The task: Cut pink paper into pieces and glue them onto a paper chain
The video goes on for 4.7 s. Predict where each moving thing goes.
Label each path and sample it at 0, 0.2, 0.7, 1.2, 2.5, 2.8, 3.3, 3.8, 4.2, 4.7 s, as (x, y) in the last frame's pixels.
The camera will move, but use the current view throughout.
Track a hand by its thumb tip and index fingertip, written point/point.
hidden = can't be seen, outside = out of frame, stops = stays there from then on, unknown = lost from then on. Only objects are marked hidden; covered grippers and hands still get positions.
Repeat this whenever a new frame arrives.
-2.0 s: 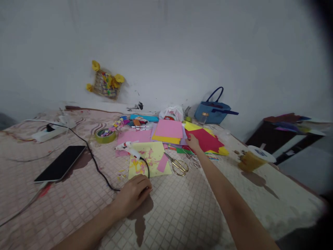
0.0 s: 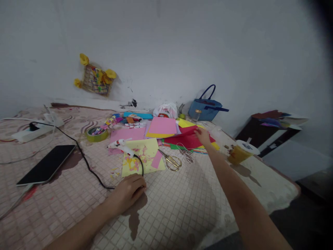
red rectangular paper sheet: (183, 135) (194, 128) (171, 162) (149, 201) (150, 209) (151, 205) stops
left hand: (145, 188)/(146, 191) (144, 188)/(145, 191) (143, 172)/(149, 166) (131, 208)/(128, 183) (133, 240)/(140, 218) (133, 215)/(137, 217) (133, 207)/(133, 198) (133, 207)/(135, 203) (143, 216)/(149, 208) (145, 217)/(148, 209)
right hand: (193, 133)/(193, 131) (204, 125)/(203, 126) (191, 181)/(188, 178) (175, 203)/(163, 191) (172, 222)/(163, 214) (170, 208)/(165, 209) (167, 200)/(169, 204) (163, 214)/(157, 203) (162, 215)/(157, 204) (162, 215)/(159, 208)

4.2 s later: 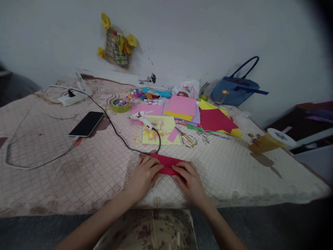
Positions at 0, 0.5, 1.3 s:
right hand: (176, 176)/(171, 167) (175, 176)/(173, 171) (176, 174)/(175, 174)

